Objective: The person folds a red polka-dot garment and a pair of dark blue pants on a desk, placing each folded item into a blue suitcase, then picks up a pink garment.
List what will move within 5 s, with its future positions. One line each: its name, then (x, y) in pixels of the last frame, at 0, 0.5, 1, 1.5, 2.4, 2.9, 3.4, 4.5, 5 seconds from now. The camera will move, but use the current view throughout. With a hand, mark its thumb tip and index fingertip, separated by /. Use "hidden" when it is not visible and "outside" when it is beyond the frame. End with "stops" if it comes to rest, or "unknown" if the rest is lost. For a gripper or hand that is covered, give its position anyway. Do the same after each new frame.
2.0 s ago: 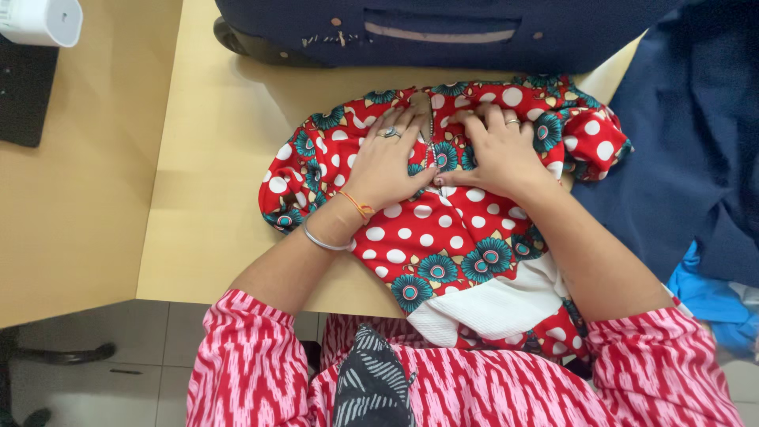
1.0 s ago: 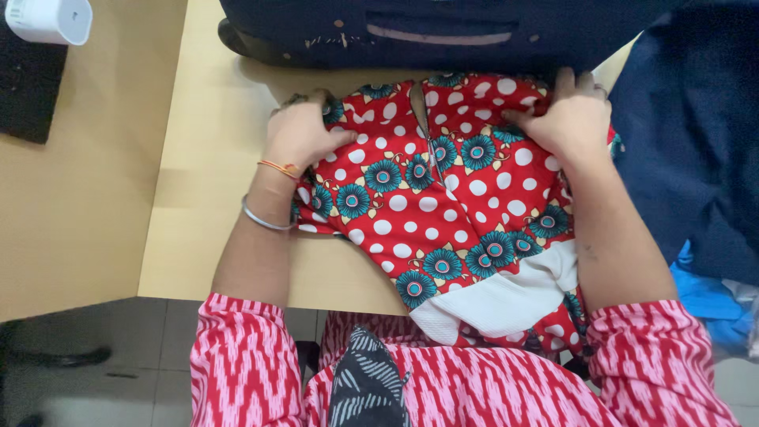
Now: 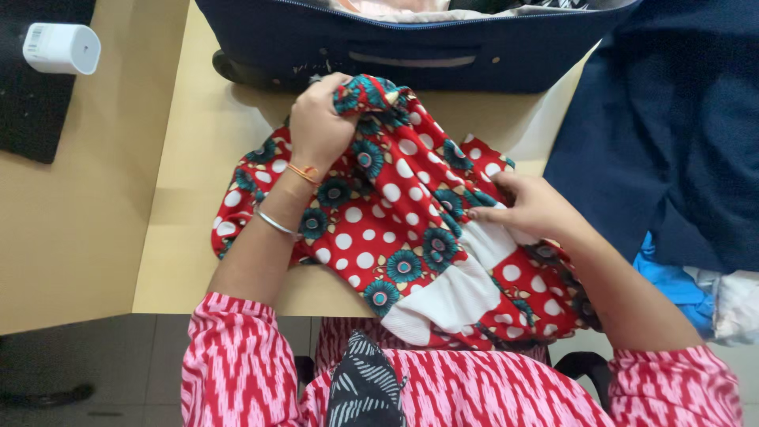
red polka-dot floral dress: (415, 231) (365, 219) (440, 135) (451, 173) (443, 186) (431, 217) (429, 183) (430, 171) (439, 160)
left hand: (363, 102)/(355, 84) (221, 61)/(202, 53) (184, 59)/(157, 54) (284, 116)/(274, 86) (273, 112)/(257, 93) (272, 176)/(260, 162) (245, 129)/(222, 118) (389, 273)/(430, 225) (468, 217)/(456, 203)
right hand: (474, 216)/(482, 193) (522, 256)/(513, 252) (574, 67)/(577, 28) (568, 106)/(587, 50) (611, 199)/(623, 181) (626, 224)/(604, 192) (656, 108)/(656, 83) (510, 329)/(528, 291) (458, 272)/(493, 225)

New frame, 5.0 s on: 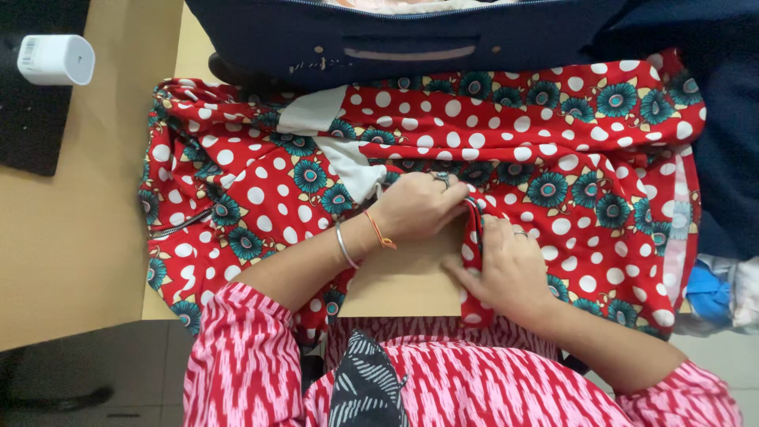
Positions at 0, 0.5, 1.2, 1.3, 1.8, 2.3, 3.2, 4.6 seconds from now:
red polka-dot floral dress: (433, 154) (417, 137) (422, 140) (417, 139) (427, 133) (443, 133) (430, 132) (408, 133)
left hand: (465, 211)/(452, 198) (435, 177)/(428, 166) (415, 110)/(403, 102) (414, 121)/(403, 94) (362, 200)/(353, 139) (265, 157)/(272, 152) (116, 151)/(212, 157) (260, 165)/(254, 142)
right hand: (457, 267)/(490, 218) (650, 231)/(628, 215) (452, 146)/(456, 114) (429, 148)/(429, 105) (496, 144)/(518, 87) (540, 134)/(561, 83) (288, 84)/(286, 56) (193, 80)/(193, 103)

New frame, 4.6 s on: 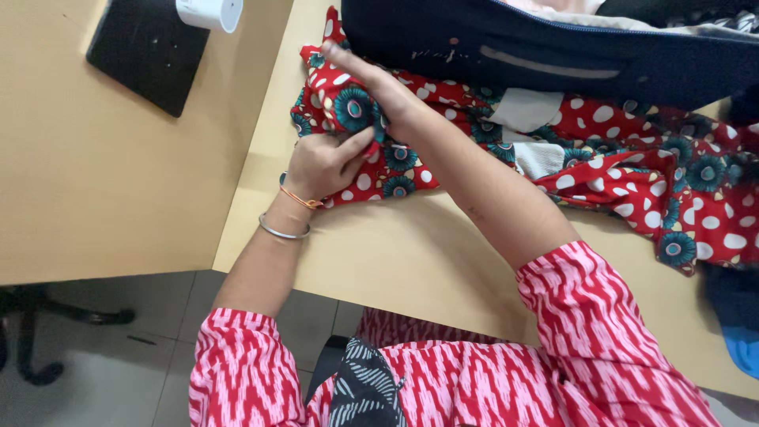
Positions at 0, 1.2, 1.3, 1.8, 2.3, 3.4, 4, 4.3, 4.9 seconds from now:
red polka-dot floral dress: (534, 154) (540, 156) (544, 156) (549, 159) (545, 165) (551, 166) (558, 169) stops
left hand: (367, 150)/(370, 127) (302, 168)/(309, 157) (299, 162)/(307, 152) (310, 166)/(332, 165) (403, 167)/(409, 133) (354, 67)/(335, 66) (360, 45)/(349, 69) (391, 81)/(384, 74) (391, 75)/(387, 68)
right hand: (336, 55)/(321, 75) (661, 124)/(672, 109) (667, 139)/(675, 120) (601, 158)/(623, 138) (566, 167)/(581, 145) (456, 155)/(468, 132) (456, 156)/(466, 133) (455, 157)/(466, 132) (464, 154)/(468, 130)

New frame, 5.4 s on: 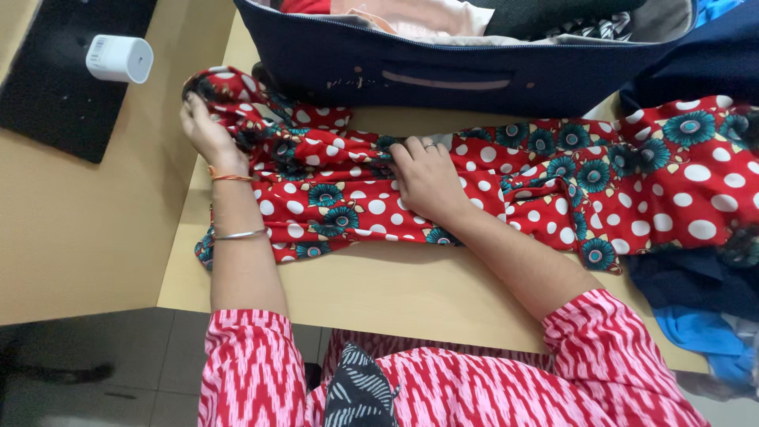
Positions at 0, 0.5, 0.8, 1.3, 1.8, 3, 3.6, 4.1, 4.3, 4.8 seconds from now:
red polka-dot floral dress: (480, 180) (483, 184) (486, 176) (476, 181) (462, 184) (450, 191) (454, 197) (473, 187) stops
left hand: (183, 91)/(199, 84) (244, 154)/(239, 139) (214, 125)/(208, 105) (204, 150)/(209, 146) (202, 156)/(211, 147) (209, 137)/(214, 141) (234, 145)/(220, 148) (417, 156)/(415, 140) (503, 172)/(507, 134) (482, 176)/(485, 140)
right hand: (395, 169)/(395, 151) (403, 161)/(396, 147) (414, 156)/(398, 144) (371, 171)/(390, 169) (281, 136)/(272, 114) (482, 175)/(458, 153) (487, 168)/(501, 150) (482, 166)/(486, 155) (489, 172)/(492, 152) (501, 164)/(513, 138)

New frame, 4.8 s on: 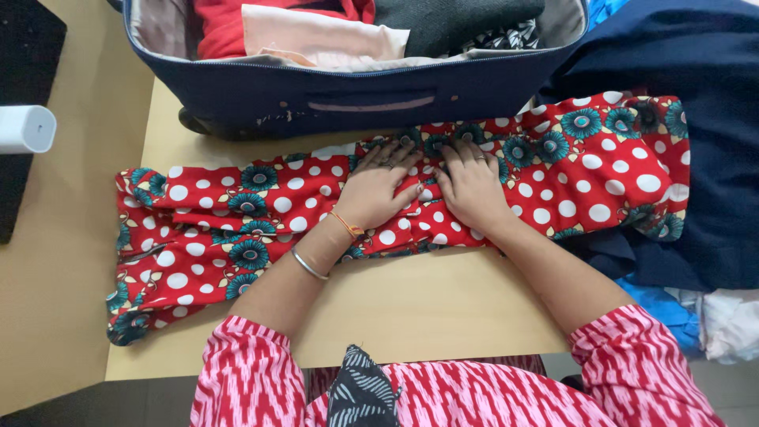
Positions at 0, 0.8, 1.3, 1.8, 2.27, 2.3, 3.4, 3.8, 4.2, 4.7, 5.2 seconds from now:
red polka-dot floral dress: (427, 202) (427, 202) (427, 202) (427, 202) (414, 196) (413, 196) (341, 204) (333, 200) (337, 202) (341, 202) (322, 207)
left hand: (420, 188)/(418, 152) (417, 182)/(414, 146) (414, 184)/(414, 147) (412, 186)/(410, 150) (412, 185)/(409, 151) (412, 185)/(409, 151) (420, 182)/(417, 148) (410, 178)/(407, 145) (401, 186)/(397, 148) (330, 132)/(331, 126) (421, 193)/(409, 155)
right hand: (438, 173)/(446, 147) (432, 164)/(441, 138) (483, 155)/(498, 121) (544, 165)/(575, 109) (584, 179)/(604, 122) (583, 178)/(601, 125) (461, 127)/(464, 108) (409, 198)/(425, 150) (390, 219)/(402, 157) (382, 219)/(391, 163) (452, 168)/(467, 143)

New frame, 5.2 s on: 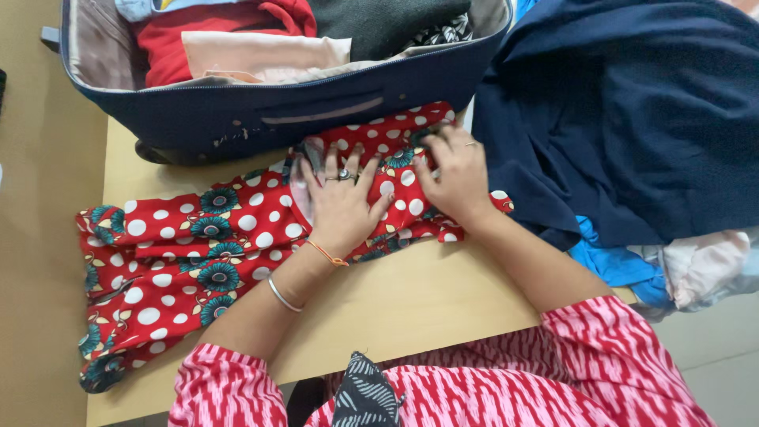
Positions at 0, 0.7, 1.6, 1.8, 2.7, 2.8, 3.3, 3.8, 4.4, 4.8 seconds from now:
red polka-dot floral dress: (296, 219) (293, 221) (337, 209) (355, 198) (316, 221) (319, 218) (317, 208) (313, 205) (349, 202) (415, 176)
left hand: (390, 193)/(374, 157) (391, 189)/(373, 153) (398, 227)/(371, 175) (410, 229)/(385, 174) (422, 235)/(416, 195) (422, 236)/(418, 199) (412, 273)/(419, 246) (370, 202)/(371, 190) (375, 185)/(356, 149) (404, 201)/(403, 163)
right hand: (418, 164)/(429, 139) (430, 164)/(427, 132) (486, 139)/(487, 105) (511, 130)/(514, 94) (357, 201)/(354, 159) (363, 197)/(362, 155) (351, 210)/(351, 160) (375, 179)/(364, 150) (405, 155)/(443, 115) (476, 124)/(501, 68)

